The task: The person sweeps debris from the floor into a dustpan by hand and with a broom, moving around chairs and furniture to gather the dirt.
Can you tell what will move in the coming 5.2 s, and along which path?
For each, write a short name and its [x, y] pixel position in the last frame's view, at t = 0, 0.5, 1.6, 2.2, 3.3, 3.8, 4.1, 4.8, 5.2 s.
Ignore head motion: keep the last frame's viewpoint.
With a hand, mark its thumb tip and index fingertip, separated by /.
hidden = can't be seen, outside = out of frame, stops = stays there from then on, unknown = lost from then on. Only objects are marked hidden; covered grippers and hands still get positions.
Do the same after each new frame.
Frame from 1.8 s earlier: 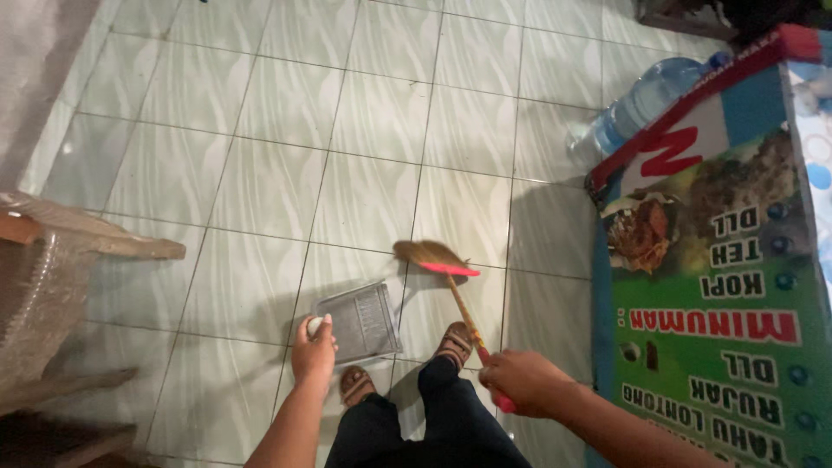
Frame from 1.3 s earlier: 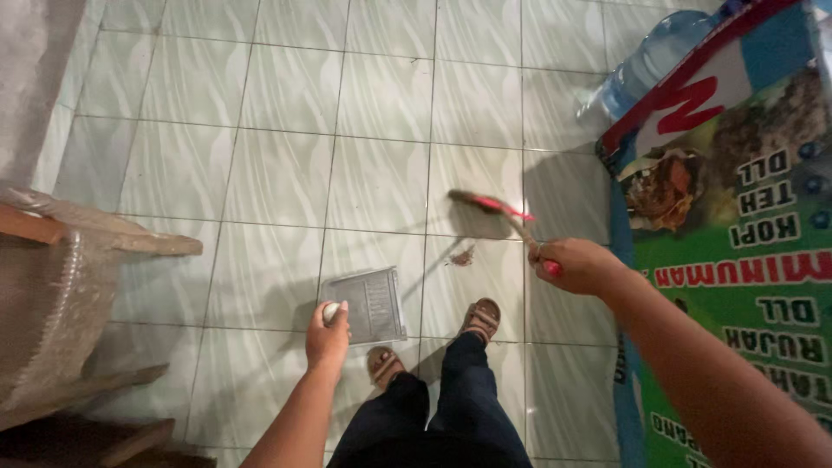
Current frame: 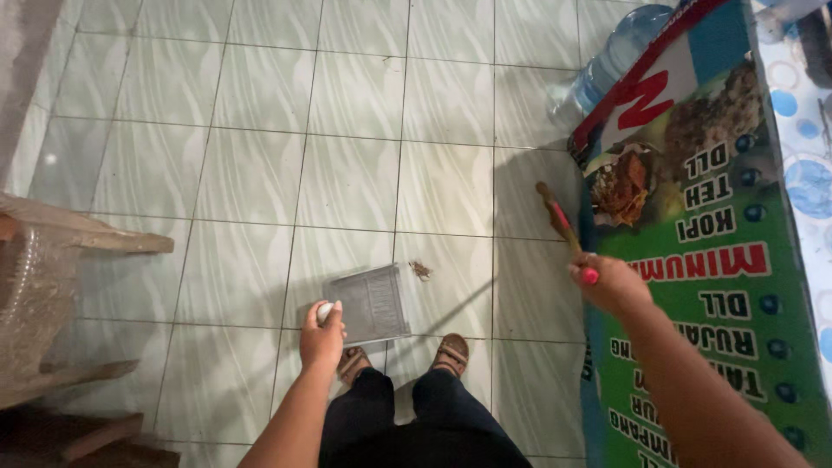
straw broom with pink trim and patterned handle: [568, 234] [517, 286] [533, 292] [453, 333] [401, 303] [452, 380] [447, 367] [403, 366] [227, 392]
gray dustpan with long white handle: [365, 307] [395, 316] [399, 336] [374, 346] [307, 371] [333, 388] [349, 412] outside outside
left hand: [339, 305]/[332, 304] [363, 312]/[356, 312] [367, 341]/[359, 338] [351, 339]/[342, 340] [290, 369]/[283, 368] [313, 393]/[297, 388] [322, 426]/[306, 422] outside outside
right hand: [568, 270]/[579, 267] [494, 324]/[499, 318] [509, 330]/[506, 322] [458, 386]/[461, 381] [424, 366]/[422, 355] [507, 418]/[506, 407] [492, 354]/[483, 362] [433, 340]/[430, 344] [269, 393]/[270, 379]

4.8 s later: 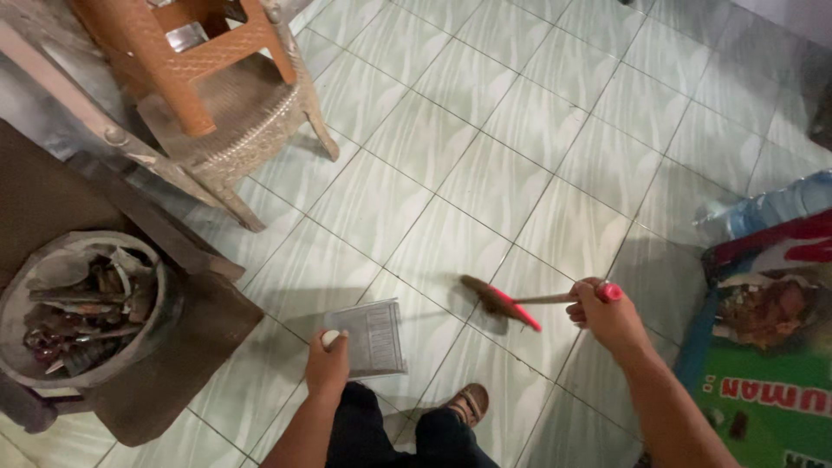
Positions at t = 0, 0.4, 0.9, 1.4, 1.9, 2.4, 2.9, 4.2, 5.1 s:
straw broom with pink trim and patterned handle: [536, 300] [410, 226] [282, 238] [305, 232] [317, 201] [315, 196] [319, 207] [317, 188] [293, 197]
gray dustpan with long white handle: [363, 339] [309, 320] [275, 288] [301, 280] [311, 248] [307, 253] [314, 256] [292, 259] [294, 255]
left hand: [344, 333]/[328, 332] [294, 314]/[285, 312] [269, 303]/[256, 302] [271, 286]/[266, 290] [270, 248]/[266, 248] [268, 234]/[261, 235] [266, 230]/[263, 237] [250, 231]/[242, 235] [260, 223]/[253, 227]
right hand: [582, 287]/[571, 295] [447, 240]/[444, 236] [332, 264]/[332, 263] [354, 259]/[352, 256] [336, 202]/[330, 199] [330, 181]/[328, 192] [337, 191]/[335, 202] [328, 176]/[327, 173] [306, 202]/[304, 200]

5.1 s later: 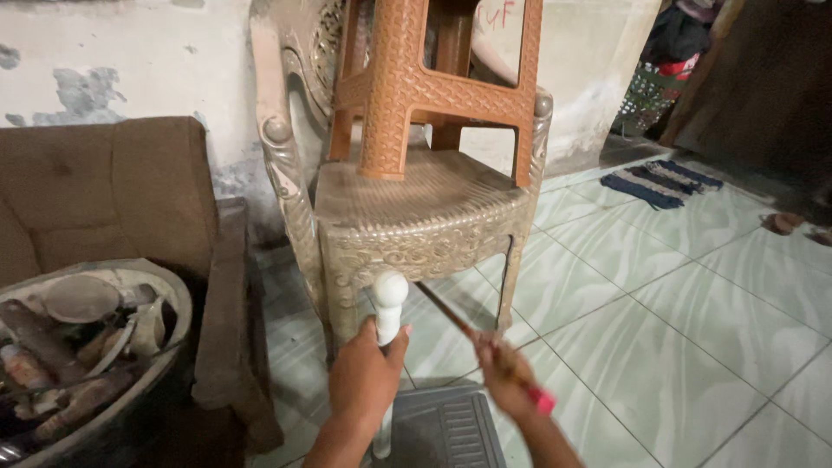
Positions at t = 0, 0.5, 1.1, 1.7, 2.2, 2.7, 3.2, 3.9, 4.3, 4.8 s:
straw broom with pink trim and patterned handle: [462, 325] [455, 315] [509, 296] [520, 293] [525, 304] [481, 330] [504, 312] [562, 309] [472, 335] [472, 348]
gray dustpan with long white handle: [429, 429] [435, 446] [439, 447] [439, 450] [440, 448] [437, 446] [442, 446] stops
left hand: [407, 329]/[388, 331] [412, 324]/[392, 322] [411, 323]/[392, 325] [409, 324]/[387, 327] [404, 323]/[383, 322] [416, 322]/[396, 323] [416, 320]/[393, 319] [418, 321]/[394, 325] [419, 322]/[397, 316] [429, 322]/[404, 325]
right hand: [479, 343]/[474, 340] [468, 330]/[458, 324] [551, 296]/[530, 301] [569, 283]/[549, 293] [576, 288]/[558, 299] [506, 350]/[499, 349] [550, 313]/[530, 320] [631, 281]/[612, 302] [494, 346]/[488, 341] [505, 355]/[491, 355]

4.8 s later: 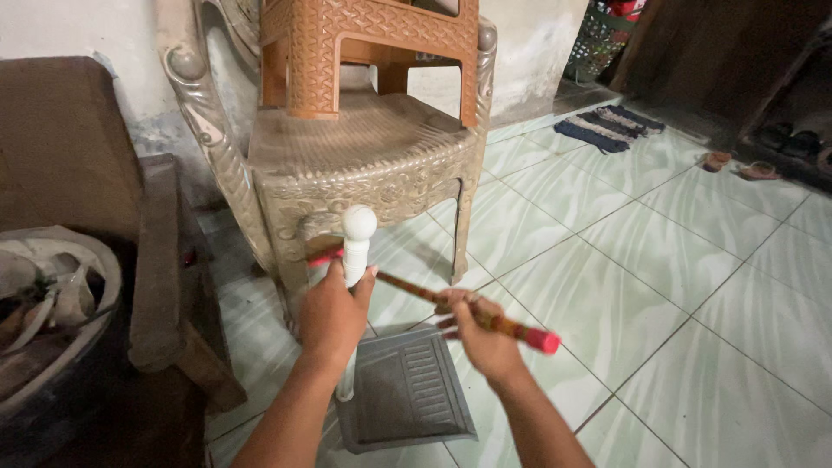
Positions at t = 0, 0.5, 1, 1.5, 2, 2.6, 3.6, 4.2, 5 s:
straw broom with pink trim and patterned handle: [422, 292] [516, 248] [507, 254] [444, 261] [472, 248] [466, 251] [415, 292] [438, 256] [418, 274]
right hand: [455, 296]/[442, 299] [609, 219]/[576, 234] [565, 231]/[545, 249] [469, 275]/[466, 274] [517, 231]/[505, 245] [521, 237]/[505, 249] [451, 288]/[438, 294] [496, 250]/[474, 258] [460, 270]/[444, 277]

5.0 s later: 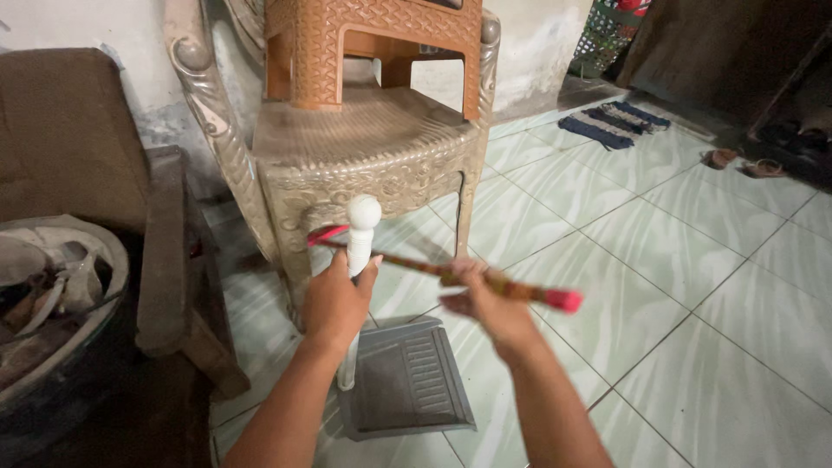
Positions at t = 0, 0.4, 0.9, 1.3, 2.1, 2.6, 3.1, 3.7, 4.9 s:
straw broom with pink trim and patterned handle: [422, 266] [503, 260] [408, 295] [491, 244] [514, 242] [481, 261] [456, 251] [500, 251] [427, 280]
right hand: [465, 263]/[449, 270] [593, 237]/[567, 245] [455, 301]/[443, 300] [579, 229]/[558, 237] [613, 209]/[592, 224] [529, 240]/[515, 253] [486, 239]/[477, 254] [545, 215]/[531, 242] [432, 286]/[429, 289]

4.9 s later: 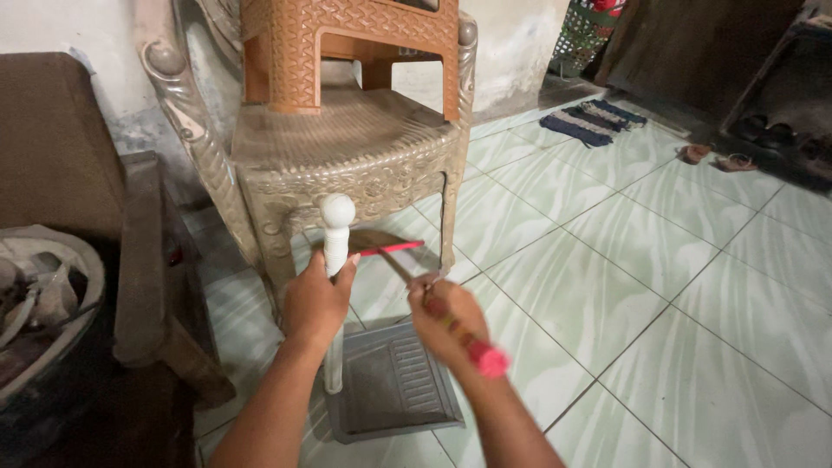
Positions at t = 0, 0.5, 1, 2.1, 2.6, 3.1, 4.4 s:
straw broom with pink trim and patterned handle: [408, 278] [441, 241] [468, 244] [424, 256] [419, 272] [412, 263] [474, 254]
right hand: [414, 284]/[411, 288] [464, 234]/[454, 242] [513, 221]/[498, 239] [445, 251]/[438, 260] [440, 280]/[434, 285] [435, 254]/[424, 271] [536, 225]/[516, 241]

